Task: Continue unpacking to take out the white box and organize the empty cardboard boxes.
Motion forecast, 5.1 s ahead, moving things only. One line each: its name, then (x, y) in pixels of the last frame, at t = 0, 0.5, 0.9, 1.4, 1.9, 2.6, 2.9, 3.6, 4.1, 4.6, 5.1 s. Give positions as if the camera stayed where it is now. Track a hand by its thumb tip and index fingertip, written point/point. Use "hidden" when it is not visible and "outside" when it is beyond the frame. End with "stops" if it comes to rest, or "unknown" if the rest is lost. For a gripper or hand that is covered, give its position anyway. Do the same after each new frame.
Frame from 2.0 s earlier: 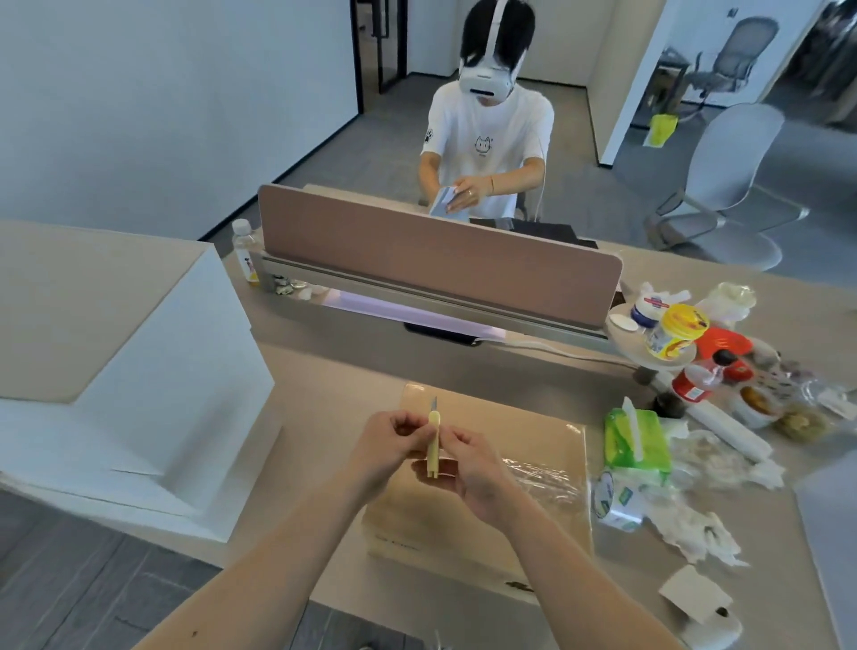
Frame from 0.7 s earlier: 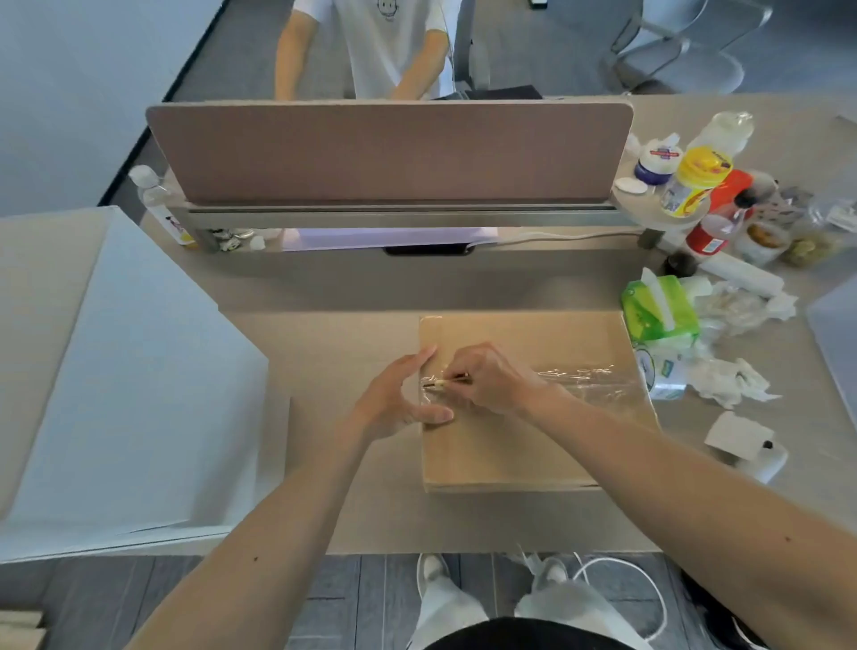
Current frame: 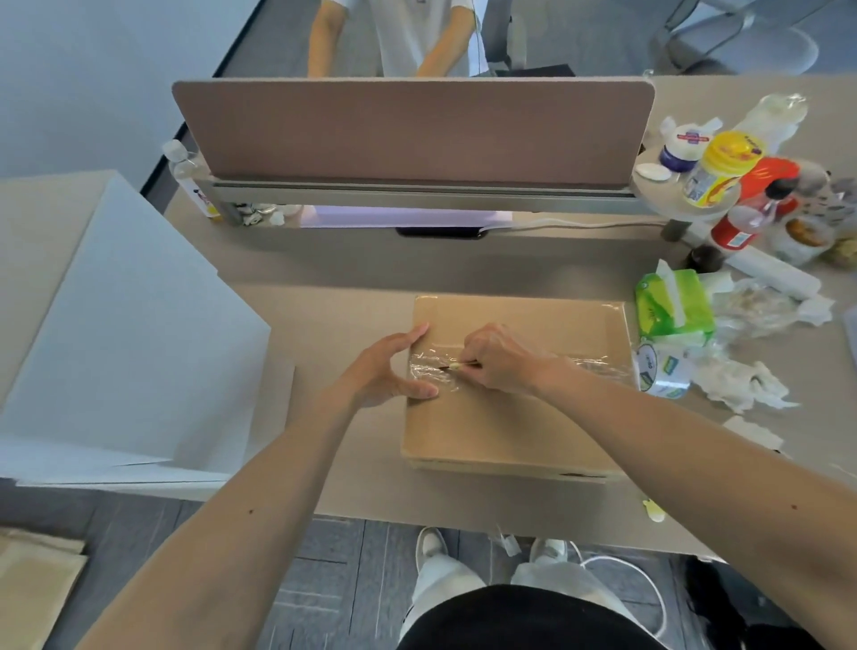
yellow utility knife: (463, 365) (531, 371) (581, 375) (591, 375) (640, 376) (707, 384) (678, 380) (649, 369) (663, 395) (671, 425) (681, 388)
brown cardboard box: (517, 386) (524, 385) (524, 386) (528, 388) (531, 387) (544, 391) (552, 396) (569, 397) (587, 401) (599, 404) (568, 395)
left hand: (435, 393)/(424, 326) (436, 391)/(424, 323) (436, 395)/(423, 327) (541, 410)/(539, 324) (543, 410)/(540, 324) (575, 386)/(547, 334) (576, 382)/(599, 311) (595, 380)/(602, 317) (608, 389)/(625, 307) (638, 394)/(624, 306) (607, 380)/(600, 348)
right hand: (468, 364)/(487, 372) (537, 366)/(557, 379) (592, 369)/(610, 383) (590, 378)/(608, 384) (652, 366)/(659, 376) (694, 387)/(743, 406) (675, 376)/(693, 406) (649, 369)/(648, 397) (649, 393)/(690, 425) (661, 422)/(704, 456) (684, 379)/(683, 400)

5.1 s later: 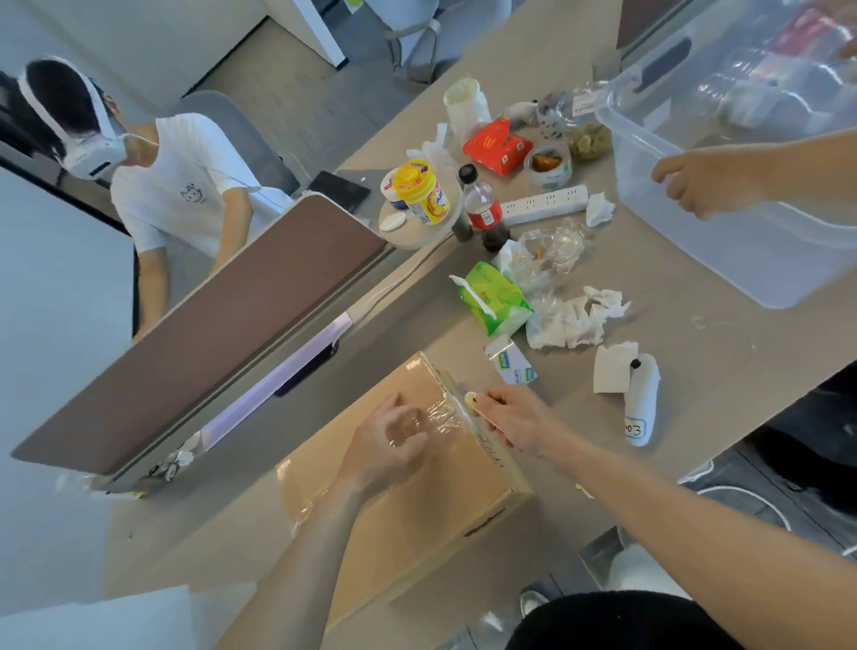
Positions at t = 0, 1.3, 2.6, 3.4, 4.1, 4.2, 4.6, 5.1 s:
yellow utility knife: (478, 405) (283, 549) (276, 560) (281, 574) (284, 582) (279, 588) (276, 596) (292, 607)
brown cardboard box: (404, 480) (350, 519) (356, 515) stops
left hand: (429, 438)/(420, 408) (274, 541)/(294, 553) (285, 549)/(263, 591) (291, 567)/(268, 612) (293, 575)/(269, 622) (288, 578)/(267, 625) (281, 589)/(270, 630) (284, 608)/(306, 622)
right hand: (477, 394)/(484, 415) (320, 576)/(316, 505) (327, 566)/(318, 496) stops

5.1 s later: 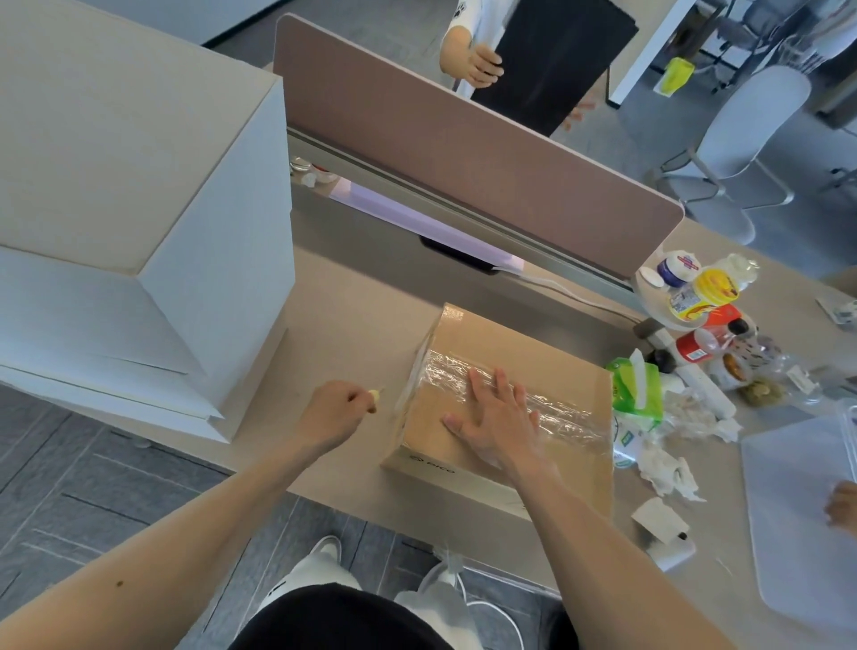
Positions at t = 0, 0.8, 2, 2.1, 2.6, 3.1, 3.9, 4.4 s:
yellow utility knife: (371, 397) (322, 465) stops
brown cardboard box: (506, 413) (511, 416) (509, 418) (514, 420) (501, 454) (506, 425) (513, 425) (533, 433)
left hand: (366, 391)/(370, 417) (344, 435)/(331, 430) (491, 382)/(505, 323) (494, 387)/(504, 325) (520, 373)/(501, 349) (529, 282)/(533, 247) (502, 343)/(534, 311) (453, 300)/(496, 287)
right hand: (445, 413)/(475, 365) (446, 415)/(476, 367) (512, 439)/(541, 431) (529, 444)/(557, 472) (529, 476)/(566, 449) (525, 469)/(565, 436) (555, 459)/(563, 416) (686, 474)/(703, 435)

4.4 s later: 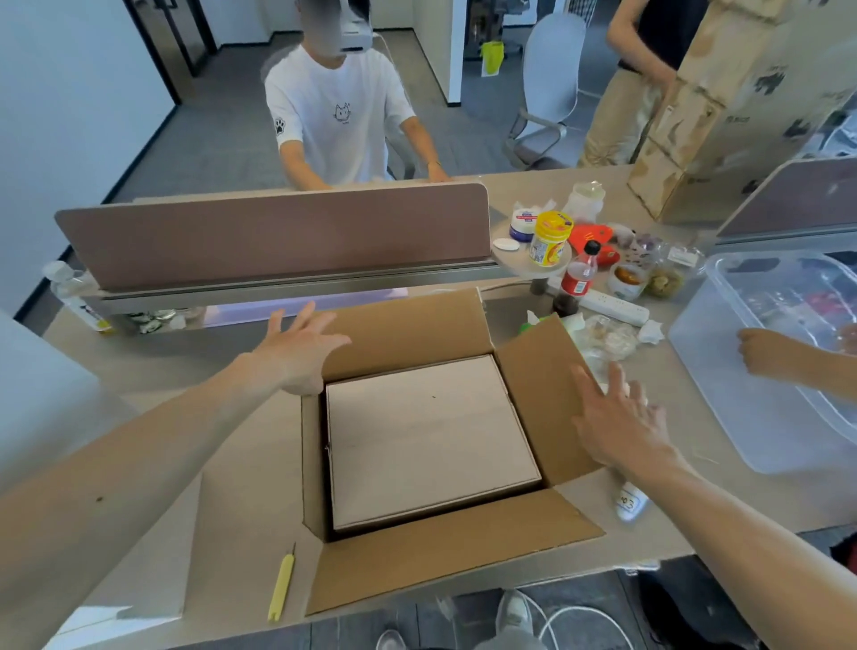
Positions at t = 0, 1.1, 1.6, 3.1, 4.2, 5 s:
white box: (428, 440) (428, 434) (428, 433) (455, 378) (360, 135) outside
left hand: (306, 374)/(348, 338) (368, 457)/(343, 436) (401, 453)/(356, 414) (429, 385)/(378, 354) (331, 161)/(205, 76) outside
right hand: (580, 411)/(577, 368) (495, 445)/(505, 413) (478, 445)/(490, 396) (504, 383)/(515, 327) (414, 162)/(438, 83) outside

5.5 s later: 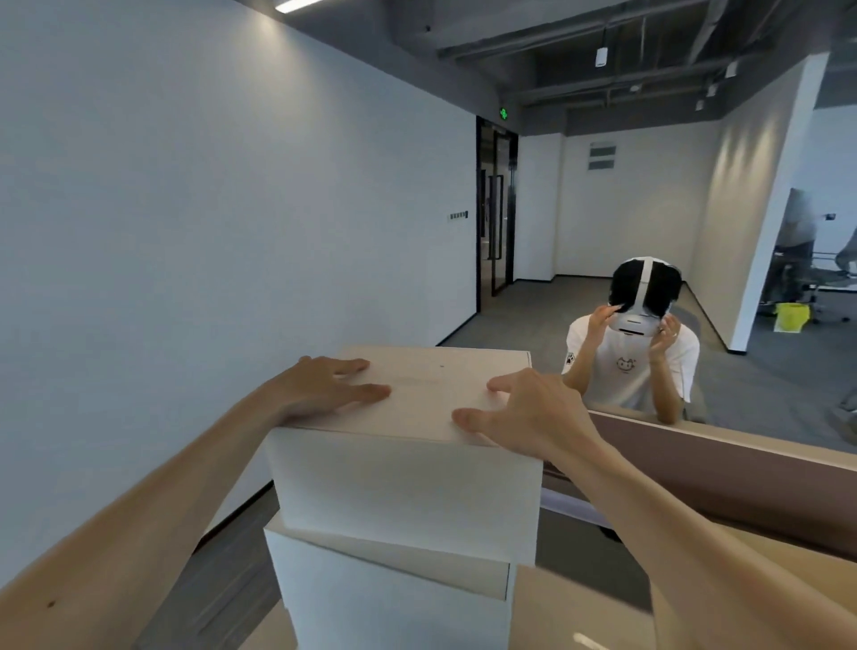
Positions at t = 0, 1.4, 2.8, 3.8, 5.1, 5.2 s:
brown cardboard box: (750, 596) (750, 596) outside outside outside outside
left hand: (388, 386)/(369, 359) (812, 520)/(779, 502) outside (709, 554)/(712, 569) (729, 592)/(706, 586) (722, 594)/(690, 579)
right hand: (454, 409)/(487, 393) outside outside outside outside outside

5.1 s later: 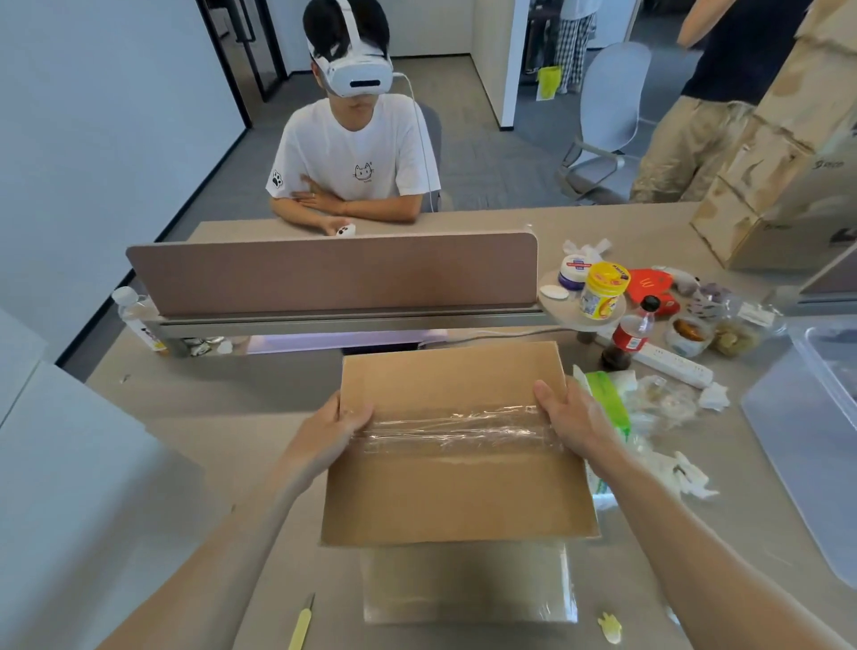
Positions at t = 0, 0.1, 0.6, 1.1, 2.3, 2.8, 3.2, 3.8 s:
yellow utility knife: (301, 627) (301, 627) (301, 627) (301, 627) (287, 572) (330, 492) (366, 472) (349, 478)
brown cardboard box: (458, 449) (456, 453) (441, 488) (439, 487) (437, 499) (433, 499) stops
left hand: (374, 400)/(368, 396) (370, 403)/(358, 393) (366, 435)/(355, 423) (363, 446)/(354, 439) (301, 561)/(294, 571) (348, 472)/(360, 484) (360, 466)/(346, 457) (363, 502)/(353, 440)
right hand: (537, 380)/(541, 384) (535, 385)/(538, 384) (523, 429)/(527, 425) (500, 445)/(511, 404) (386, 484)/(390, 459) (348, 475)/(334, 475) (377, 458)/(372, 467) (361, 477)/(363, 481)

